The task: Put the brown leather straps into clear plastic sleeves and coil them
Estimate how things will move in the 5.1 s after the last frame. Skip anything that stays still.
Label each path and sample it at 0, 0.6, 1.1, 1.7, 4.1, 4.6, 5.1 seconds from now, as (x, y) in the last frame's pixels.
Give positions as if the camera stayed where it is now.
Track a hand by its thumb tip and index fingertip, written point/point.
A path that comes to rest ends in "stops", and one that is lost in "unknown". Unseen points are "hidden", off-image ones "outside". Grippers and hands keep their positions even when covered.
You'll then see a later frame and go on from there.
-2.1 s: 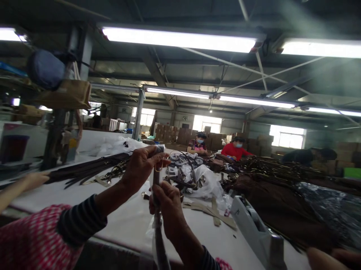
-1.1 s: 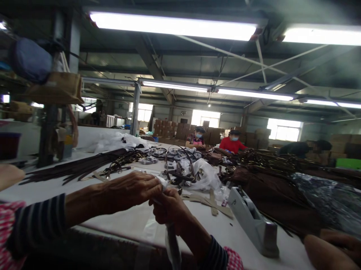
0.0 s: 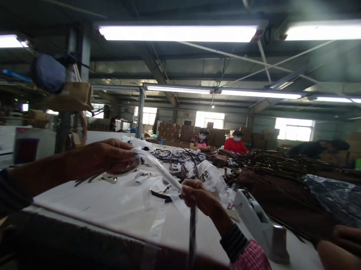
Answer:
brown leather strap in clear plastic sleeve: (172, 180) (155, 177) (171, 193) (164, 170) (183, 166) (180, 165) (177, 171)
left hand: (132, 153)/(127, 158) (141, 134)/(144, 132) (146, 186)/(140, 188) (143, 128)/(144, 126) (169, 126)/(171, 125) (170, 127)/(174, 126) (166, 123)/(168, 122)
right hand: (184, 186)/(184, 193) (161, 201)/(157, 210) (187, 196)/(186, 185) (175, 181)/(159, 188) (189, 184)/(180, 186) (181, 212)/(179, 214) (181, 225)/(173, 217)

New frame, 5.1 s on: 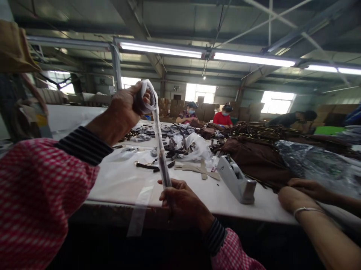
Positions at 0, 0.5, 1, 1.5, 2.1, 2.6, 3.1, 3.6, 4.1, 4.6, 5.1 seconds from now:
brown leather strap in clear plastic sleeve: (159, 143) (158, 139) (154, 137) (148, 140) (163, 166) (176, 185) (183, 190) (177, 191) (174, 188) (178, 183) (177, 179)
right hand: (165, 190)/(159, 184) (161, 194)/(157, 180) (154, 169)/(149, 175) (163, 175)/(160, 183) (182, 168)/(180, 181) (192, 176)/(192, 179) (192, 185)/(185, 181) (187, 186)/(180, 186) (183, 190)/(175, 181) (182, 190)/(177, 183) (180, 188)/(179, 185)

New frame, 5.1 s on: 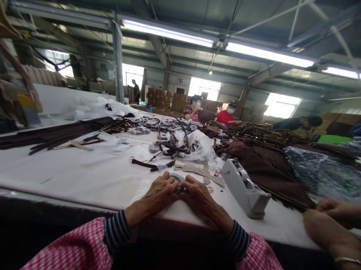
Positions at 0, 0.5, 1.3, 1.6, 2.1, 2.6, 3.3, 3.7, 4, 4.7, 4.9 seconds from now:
brown leather strap in clear plastic sleeve: (177, 182) (178, 184) (179, 169) (185, 163) (182, 166) (184, 165) (184, 169) (189, 166) (192, 178) (191, 178) (188, 175)
left hand: (178, 194)/(177, 192) (178, 194)/(178, 192) (182, 173)/(178, 177) (188, 156)/(187, 159) (183, 158)/(183, 158) (185, 159)/(187, 159) (187, 162)/(186, 164) (190, 167)/(188, 171) (191, 184)/(190, 188) (194, 175)/(190, 175) (192, 181)/(190, 176)
right hand: (180, 193)/(179, 190) (185, 200)/(179, 183) (213, 175)/(210, 176) (213, 178)/(210, 180) (215, 177)/(211, 179) (208, 171)/(205, 173) (189, 168)/(189, 170) (194, 176)/(189, 176) (192, 186)/(190, 190) (191, 185)/(190, 183) (190, 183)/(192, 183)

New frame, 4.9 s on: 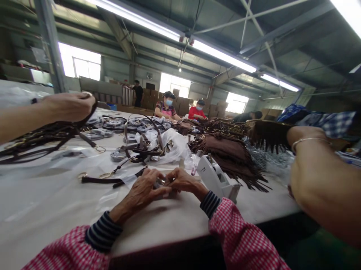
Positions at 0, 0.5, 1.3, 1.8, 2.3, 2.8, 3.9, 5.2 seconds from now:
brown leather strap in clear plastic sleeve: (162, 182) (161, 190) (140, 197) (141, 196) (153, 183) (149, 184) (149, 186) (161, 206)
piece of clear tape: hidden hidden hidden hidden hidden hidden (235, 199) (165, 203)
left hand: (168, 189)/(166, 183) (155, 196)/(165, 193) (148, 199)/(141, 203) (149, 193)/(146, 199) (148, 191)/(151, 186) (145, 190)/(146, 185) (153, 190)/(147, 188) (163, 207)/(159, 217)
right hand: (166, 192)/(168, 190) (165, 194)/(160, 200) (153, 208)/(142, 206) (151, 207)/(144, 192) unknown

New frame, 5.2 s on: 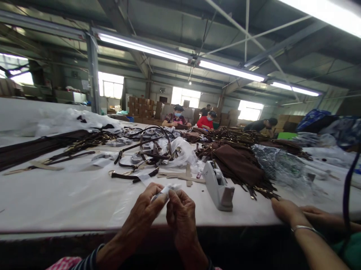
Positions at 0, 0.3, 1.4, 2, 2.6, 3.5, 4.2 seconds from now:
brown leather strap in clear plastic sleeve: (168, 192) (173, 199) (164, 112) hidden hidden hidden hidden
clear plastic sleeve: hidden hidden (131, 210) (131, 210) (141, 200) (128, 194) (139, 215)
left hand: (169, 191)/(166, 200) (174, 197)/(172, 207) (120, 179)/(119, 185) (115, 175)/(117, 178) (141, 187)/(149, 182) (139, 184)/(148, 177) (139, 196)/(143, 203)
right hand: (172, 189)/(173, 202) (174, 201)/(176, 211) (164, 122)/(164, 117) (125, 166)/(124, 166) (161, 172)/(156, 167) (149, 182)/(149, 183) (147, 249)/(151, 248)

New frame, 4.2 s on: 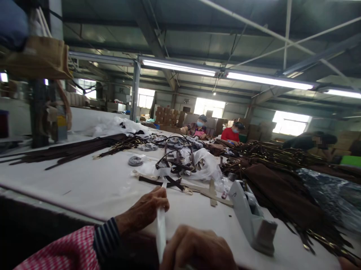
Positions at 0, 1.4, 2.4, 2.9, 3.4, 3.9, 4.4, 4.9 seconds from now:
clear plastic sleeve: (161, 225) (120, 265) (153, 240) (137, 236) (144, 211) (141, 211) (152, 224) (147, 236)
brown leather strap: (172, 181) (172, 181) (172, 181) (172, 181) (172, 181) (169, 187) (165, 196) outside
left hand: (164, 205)/(167, 213) (80, 262)/(92, 228) unknown
right hand: outside (133, 220)/(141, 219) (156, 208)/(154, 212) (133, 219)/(134, 223) (166, 182)/(165, 189) unknown

